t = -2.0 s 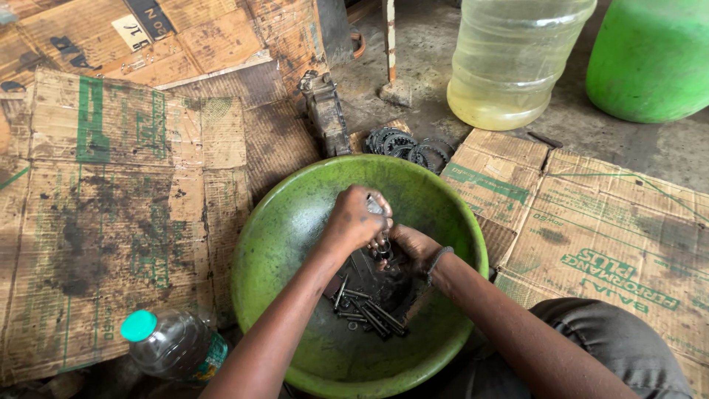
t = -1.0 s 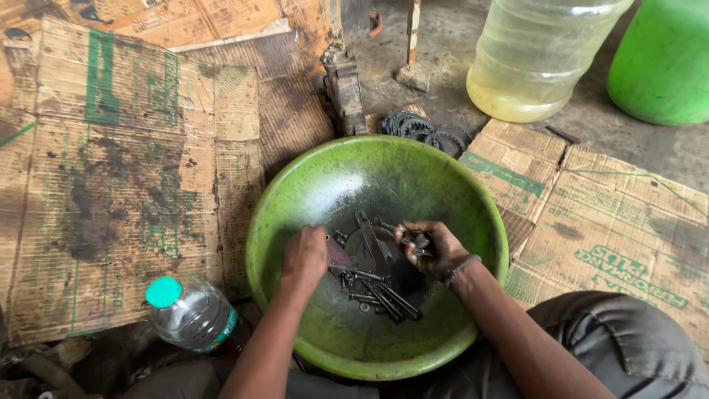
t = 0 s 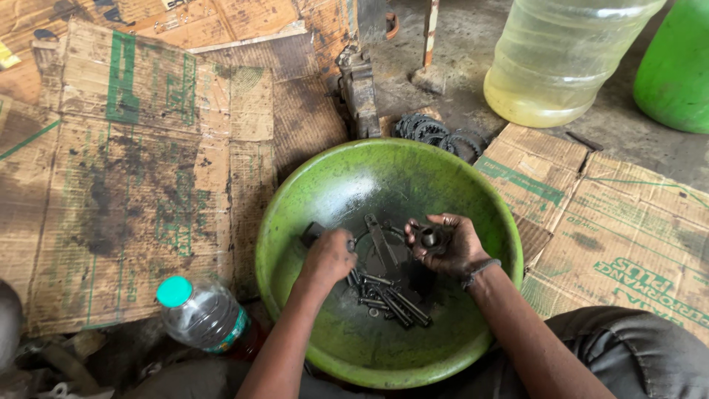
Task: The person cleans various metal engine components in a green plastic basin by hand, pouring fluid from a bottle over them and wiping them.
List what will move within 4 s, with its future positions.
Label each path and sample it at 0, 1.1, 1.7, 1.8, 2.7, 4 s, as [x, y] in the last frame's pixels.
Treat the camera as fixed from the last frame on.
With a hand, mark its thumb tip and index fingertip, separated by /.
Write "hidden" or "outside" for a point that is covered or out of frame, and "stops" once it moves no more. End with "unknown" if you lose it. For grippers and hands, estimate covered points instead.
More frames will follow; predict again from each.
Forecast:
plastic bottle of amber fluid with teal cap: [211, 321] [211, 321] [211, 321] [211, 321] [221, 341] [331, 146]
small brush with silver ferrule: hidden [412, 211] [434, 161] [430, 163] [385, 270] [385, 270]
left hand: [346, 256]/[341, 236] [429, 212]/[442, 203] [460, 169]/[472, 163] [451, 179]/[461, 171] [238, 320]/[237, 301] [345, 151]/[339, 139]
right hand: [432, 218]/[414, 222] [445, 211]/[432, 208] [431, 218]/[408, 217] [423, 217]/[406, 222] [433, 207]/[411, 221] [422, 215]/[406, 220]

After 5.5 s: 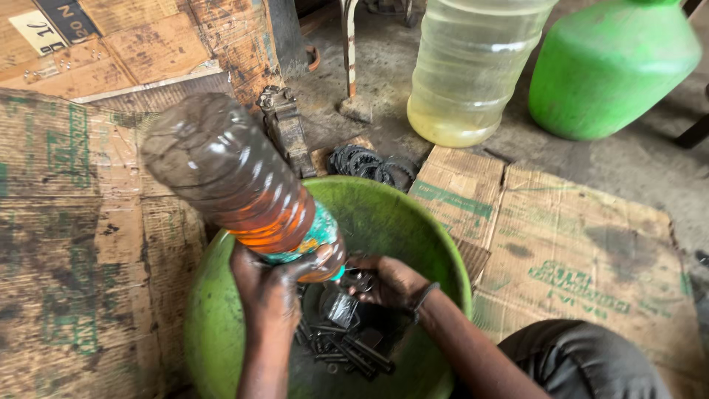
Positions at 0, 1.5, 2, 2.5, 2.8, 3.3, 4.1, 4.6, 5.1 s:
plastic bottle of amber fluid with teal cap: [244, 188] [238, 191] [244, 190] [269, 194] [271, 191] [238, 189] [251, 191] [284, 180] [274, 182]
star-shaped metal plate with steel sleeve nut: [359, 280] [354, 285] [349, 285] [351, 293] [353, 272] [355, 275] [390, 277] stops
left hand: [322, 250]/[285, 208] [321, 250]/[280, 208] [325, 251]/[287, 211] [338, 260]/[294, 209] [332, 254]/[292, 205] [319, 249]/[272, 206] [342, 254]/[302, 209] [363, 255]/[314, 205] [367, 253]/[315, 204]
right hand: [354, 259]/[343, 262] [353, 249]/[339, 278] [337, 304]/[337, 293] [342, 282]/[326, 268] [358, 243]/[336, 250] [359, 256]/[343, 262] [377, 237]/[376, 260] [384, 231]/[345, 247] [382, 243]/[347, 264]

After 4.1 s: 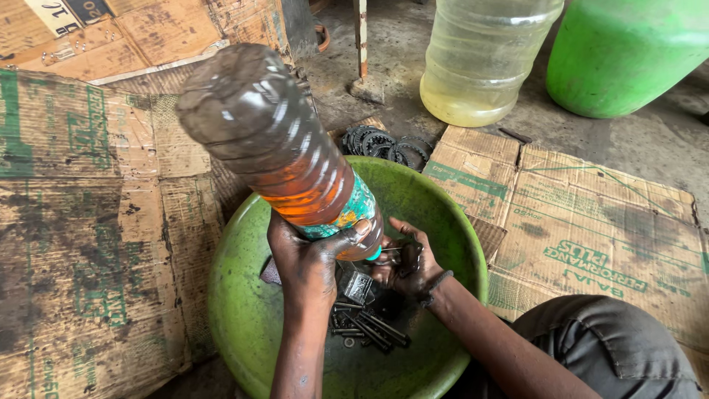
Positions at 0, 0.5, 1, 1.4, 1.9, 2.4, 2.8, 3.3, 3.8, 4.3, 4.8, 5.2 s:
plastic bottle of amber fluid with teal cap: [282, 155] [316, 144] [309, 145] [332, 149] [329, 161] [296, 154] [301, 157] [319, 152] [302, 148] [329, 153] [310, 153] [300, 149]
left hand: [362, 228]/[322, 184] [384, 229]/[335, 180] [389, 227]/[336, 178] [394, 234]/[346, 175] [385, 235]/[340, 190] [363, 220]/[308, 177] [367, 223]/[313, 178] [378, 225]/[325, 177] [368, 224]/[312, 175] [378, 237]/[336, 188] [371, 234]/[324, 182] [371, 229]/[320, 180]
right hand: [391, 218]/[390, 240] [398, 211]/[359, 227] [394, 225]/[359, 245] [404, 224]/[369, 240] [400, 225]/[366, 236] [394, 233]/[383, 240] [390, 235]/[378, 235] [388, 238]/[378, 243] [380, 236]/[371, 245] [397, 231]/[373, 236] [392, 231]/[367, 234] [390, 227]/[366, 229]

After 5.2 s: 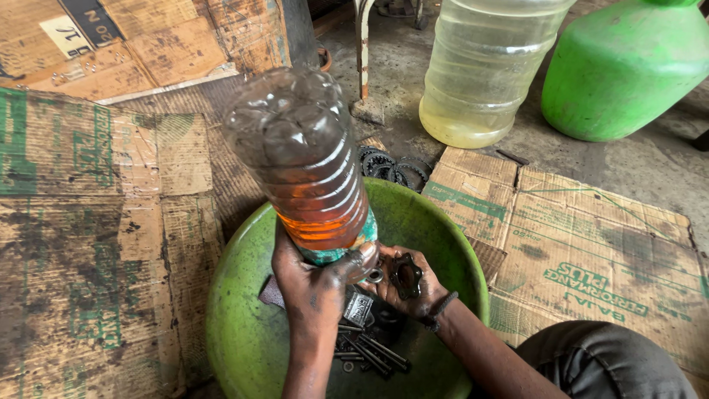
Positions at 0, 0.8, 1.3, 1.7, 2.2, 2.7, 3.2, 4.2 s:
plastic bottle of amber fluid with teal cap: [305, 171] [309, 181] [316, 173] [295, 178] [293, 177] [298, 176] [203, 311] outside
star-shaped metal plate with steel sleeve nut: [405, 276] [405, 281] [401, 283] [407, 273] [404, 277] [412, 272] [394, 276] [385, 272]
left hand: [373, 249]/[323, 200] [370, 251]/[323, 202] [369, 249]/[327, 199] [363, 250]/[323, 203] [370, 250]/[317, 206] [371, 251]/[327, 204] [203, 286]/[216, 273] outside
right hand: [389, 245]/[366, 247] [389, 250]/[376, 258] [380, 257]/[362, 260] [405, 253]/[387, 252] [394, 256]/[388, 251] [396, 248]/[382, 245] [386, 228]/[380, 255] [367, 259]/[381, 263]

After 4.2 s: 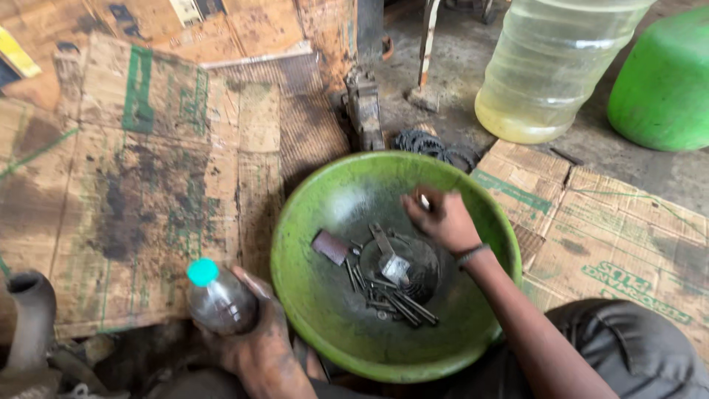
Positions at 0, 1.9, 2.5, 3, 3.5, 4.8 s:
plastic bottle of amber fluid with teal cap: [225, 305] [245, 294] stops
small brush with silver ferrule: [394, 268] [394, 268] [390, 272] [410, 236] hidden [414, 229]
star-shaped metal plate with steel sleeve nut: [425, 202] [688, 292] stops
handful of small dark metal fasteners: hidden hidden hidden hidden [401, 236] [432, 246]
left hand: [195, 310]/[216, 279] [372, 215]/[368, 211] [337, 249]/[343, 231] [352, 257]/[356, 249] [382, 245]/[374, 237] [380, 239]/[376, 243]

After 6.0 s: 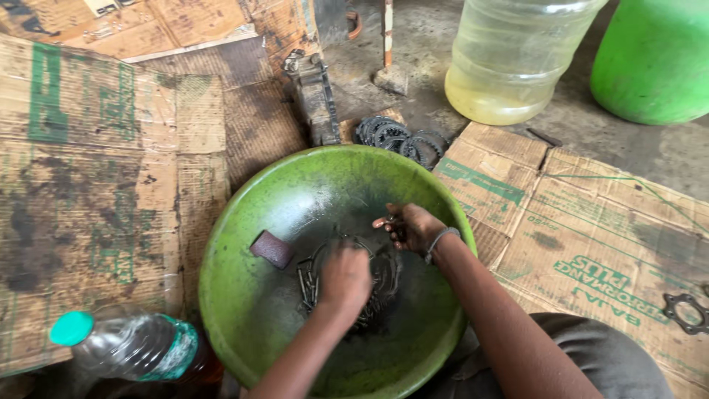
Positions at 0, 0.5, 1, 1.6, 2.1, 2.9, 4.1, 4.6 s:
small brush with silver ferrule: hidden [360, 253] [362, 240] [366, 239] [351, 226] [363, 226] [381, 280] [341, 217]
handful of small dark metal fasteners: [394, 226] [384, 246] [383, 253] [387, 246] [384, 235] [385, 228] [392, 220] [384, 232]
left hand: [359, 270]/[360, 271] [364, 266]/[366, 253] [349, 253]/[350, 226] [363, 244]/[357, 229] [357, 232]/[351, 226] [362, 236]/[352, 212] [377, 287]/[372, 278] [350, 230]/[354, 214]
right hand: [390, 205]/[381, 225] [375, 228]/[376, 240] [373, 241]/[368, 246] [376, 234]/[376, 237] [379, 219]/[381, 229] [384, 224]/[374, 216] [394, 211]/[388, 209] [384, 233]/[378, 227]

